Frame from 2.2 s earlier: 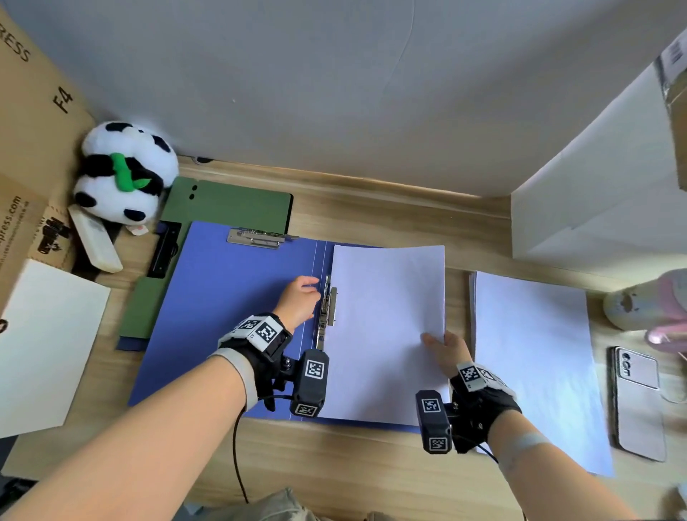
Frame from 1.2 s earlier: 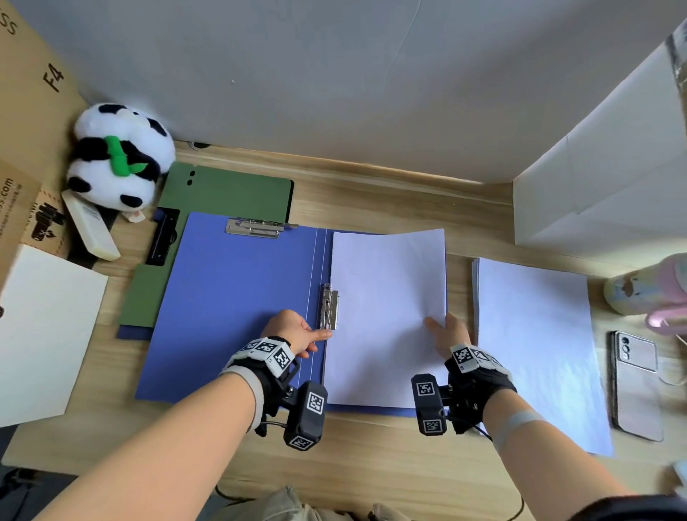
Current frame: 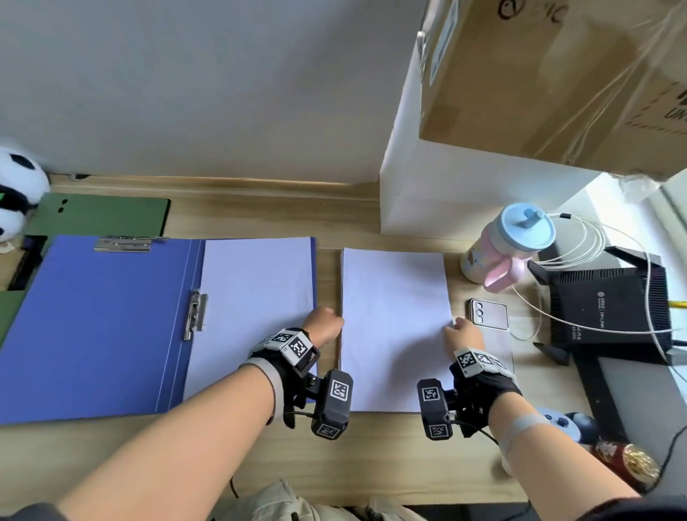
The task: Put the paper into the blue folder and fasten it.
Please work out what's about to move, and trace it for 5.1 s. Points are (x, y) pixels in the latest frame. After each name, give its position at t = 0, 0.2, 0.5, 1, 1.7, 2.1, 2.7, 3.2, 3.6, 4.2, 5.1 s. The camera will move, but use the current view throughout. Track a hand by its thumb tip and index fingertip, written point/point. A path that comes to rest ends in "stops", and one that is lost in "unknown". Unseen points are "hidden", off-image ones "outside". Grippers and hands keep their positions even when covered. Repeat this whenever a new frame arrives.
sheaf of white paper: (396, 325) (396, 326) (394, 325) (392, 325) (291, 266) (262, 256) (125, 331) (112, 324) (109, 323) (115, 324) (125, 328)
left hand: (338, 323)/(334, 318) (353, 324)/(343, 321) (357, 323)/(353, 323) (354, 324)/(349, 324) (239, 280)/(238, 264) (212, 267)/(215, 261) (70, 305)/(79, 303) (53, 304)/(56, 305) (49, 305)/(38, 308) (55, 305)/(65, 307) (58, 304)/(69, 305)
right hand: (446, 329)/(443, 334) (446, 333)/(439, 328) (443, 333)/(439, 330) (439, 325)/(436, 318) (323, 279)/(321, 274) (298, 263)/(293, 267) (191, 301)/(179, 311) (168, 291)/(168, 297) (190, 254)/(186, 257) (142, 223)/(145, 227) (100, 229)/(114, 235)

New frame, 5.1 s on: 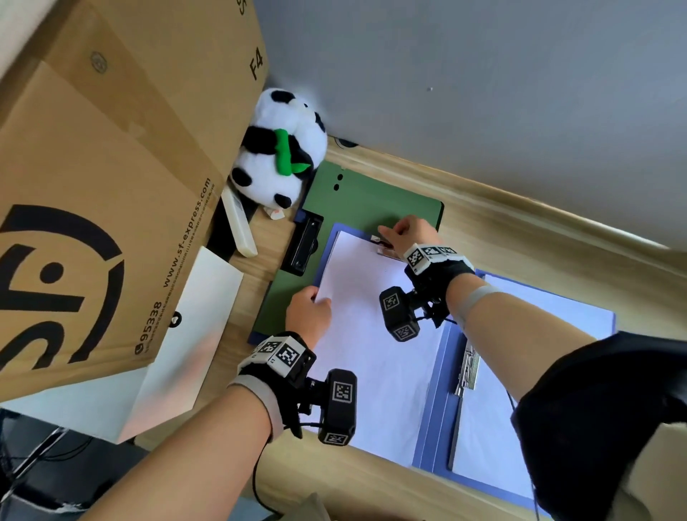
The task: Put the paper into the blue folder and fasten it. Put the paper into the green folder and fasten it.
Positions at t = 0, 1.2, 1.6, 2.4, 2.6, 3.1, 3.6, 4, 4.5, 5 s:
blue folder: (449, 363) (466, 386) (552, 424) (555, 415) (540, 389) (550, 317) (581, 263) stops
green folder: (360, 204) (360, 204) (360, 204) (360, 204) (360, 204) (360, 204) (360, 204) (360, 204) (361, 266) (384, 277)
sheaf of white paper: (376, 344) (394, 357) hidden hidden hidden hidden hidden hidden hidden hidden
left hand: (324, 298)/(321, 294) (341, 336)/(330, 343) (585, 383)/(570, 387) (476, 418)/(484, 430) (473, 394)/(458, 381) (481, 335)/(464, 309) (456, 334)/(448, 308) (343, 332)/(349, 312) (286, 321)/(263, 302) (323, 344)/(324, 330)
right hand: (380, 227)/(395, 241) (463, 379)/(446, 377) (645, 397)/(578, 383) (607, 457)/(603, 469) (595, 433)/(588, 440) (587, 363)/(592, 359) (606, 369)/(617, 353) (459, 362)/(446, 358) (406, 356)/(408, 365) (462, 358)/(466, 334)

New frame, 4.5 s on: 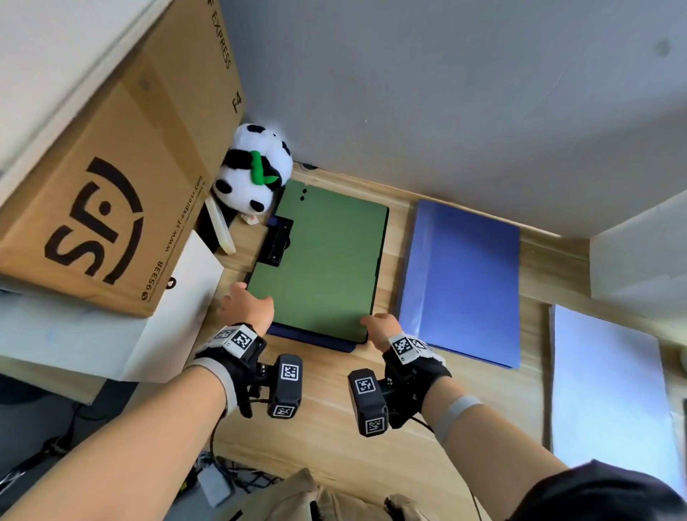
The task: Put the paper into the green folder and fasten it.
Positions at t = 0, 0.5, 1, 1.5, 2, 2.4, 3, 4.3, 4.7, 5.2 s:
green folder: (324, 260) (343, 267) (449, 311) (507, 341) (445, 321) (424, 322) (415, 320) (406, 335) stops
sheaf of white paper: (610, 392) (610, 392) (610, 392) (610, 392) (610, 392) (610, 392) (610, 392) (612, 406) (594, 399) (604, 400)
left hand: (261, 299)/(241, 287) (292, 312)/(293, 302) (397, 367)/(393, 345) (435, 350)/(436, 358) (431, 284)/(421, 243) (369, 306)/(372, 297) (400, 347)/(400, 340) (569, 394)/(575, 392) (572, 393)/(550, 388) (572, 400)/(574, 398)
right hand: (362, 322)/(364, 329) (405, 318)/(409, 303) (509, 369)/(506, 362) (583, 372)/(577, 377) (427, 312)/(404, 319) (499, 354)/(491, 355) (533, 395)/(534, 386) (658, 419)/(650, 415) (649, 419)/(668, 429) (645, 417)/(661, 423)

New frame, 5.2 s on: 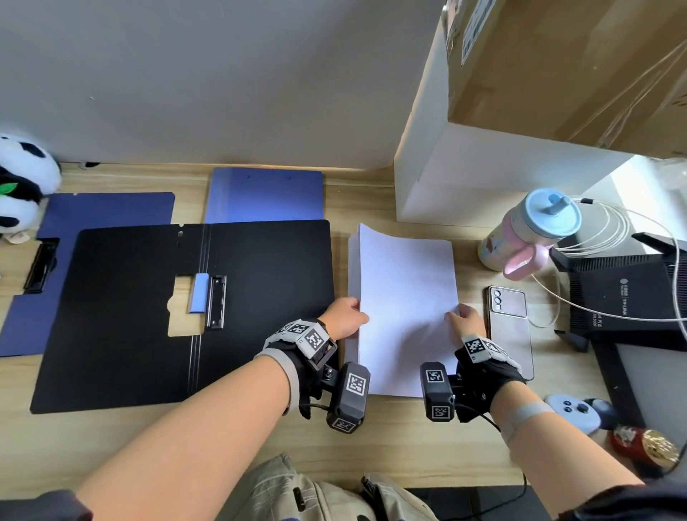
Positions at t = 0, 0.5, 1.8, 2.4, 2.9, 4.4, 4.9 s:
green folder: (195, 312) (195, 312) (195, 312) (200, 304) (200, 303) (146, 298) (169, 305)
sheaf of white paper: (408, 312) (361, 273) (264, 302) (264, 297) (256, 293) (172, 316) (172, 316)
left hand: (363, 321)/(367, 319) (308, 303)/(318, 276) (187, 303)/(196, 298) (226, 301)/(206, 292) (225, 299)/(209, 287) (22, 307)/outside (140, 232)/(169, 251)
right hand: (445, 316)/(454, 316) (405, 284)/(404, 285) (331, 308)/(334, 307) (328, 311)/(333, 309) (318, 305)/(330, 303) (151, 320)/(151, 321) (239, 253)/(226, 264)

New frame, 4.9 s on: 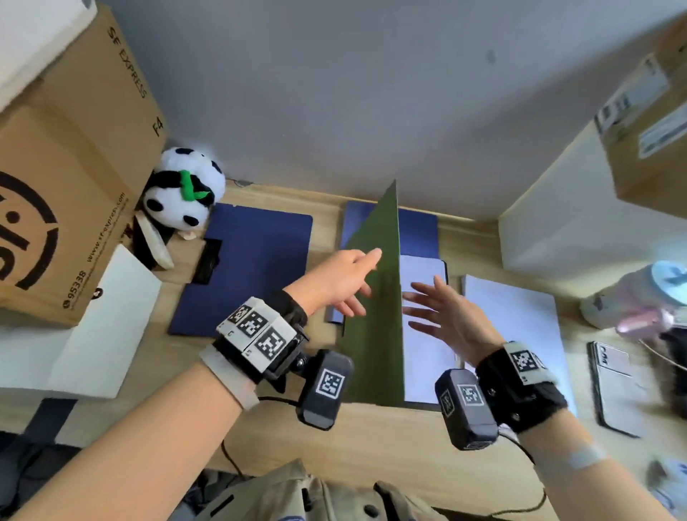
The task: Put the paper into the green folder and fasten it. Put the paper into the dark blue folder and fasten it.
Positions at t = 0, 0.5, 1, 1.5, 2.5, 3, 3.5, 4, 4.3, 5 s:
green folder: (381, 312) (396, 327) (390, 295) (390, 261) (395, 223) stops
dark blue folder: (249, 269) (249, 269) (249, 269) (249, 269) (249, 269) (249, 271) (264, 261) (382, 281) (415, 311) (371, 297)
sheaf of white paper: (425, 333) (358, 314) (351, 275) (352, 245) (350, 253) (350, 253) (350, 253) (350, 253) (350, 253) hidden
left hand: (376, 250)/(375, 267) (348, 342)/(342, 344) (344, 324)/(328, 312) (342, 282)/(330, 273) (250, 307)/(247, 298) (208, 315)/(176, 307) (219, 278)/(206, 307) (342, 296)/(339, 313) (385, 330)/(369, 345) (345, 226)/(334, 218)
right hand: (432, 277)/(408, 285) (455, 353)/(451, 359) (439, 333)/(446, 328) (431, 297)/(443, 292) (332, 309)/(325, 312) (296, 325)/(294, 329) (317, 316)/(313, 317) (433, 331)/(442, 310) (477, 358)/(472, 338) (368, 284)/(347, 285)

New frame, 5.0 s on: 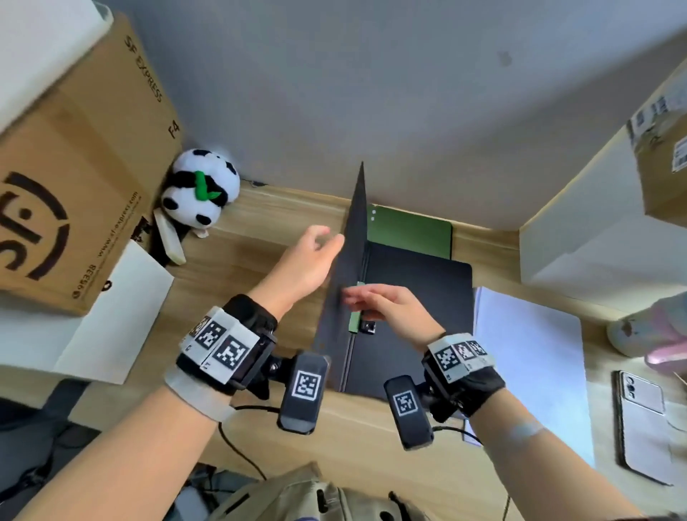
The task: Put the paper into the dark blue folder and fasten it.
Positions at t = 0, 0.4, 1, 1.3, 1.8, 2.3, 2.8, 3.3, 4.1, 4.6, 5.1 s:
dark blue folder: (370, 306) (359, 301) (353, 313) (340, 316) (328, 313) (328, 313) (328, 313) (328, 313) (338, 314) stops
sheaf of white paper: (531, 365) (531, 365) (531, 365) (531, 365) (531, 365) (520, 378) (510, 332) (454, 295) (423, 338) (411, 337) (408, 333)
left hand: (339, 234)/(332, 224) (276, 277)/(263, 238) (355, 325)/(361, 331) (349, 339)/(354, 348) (450, 343)/(451, 348) (486, 367)/(483, 370) (463, 357)/(472, 346) (414, 305)/(407, 287) (353, 309)/(350, 322) (366, 307)/(348, 303) (362, 306)/(349, 313)
right hand: (363, 293)/(342, 293) (383, 330)/(370, 329) (467, 369)/(470, 361) (458, 371)/(455, 365) (572, 398)/(581, 396) (574, 420)/(567, 418) (547, 376)/(539, 381) (474, 322)/(481, 313) (463, 360)/(461, 362) (447, 362)/(444, 368) (443, 356)/(439, 359)

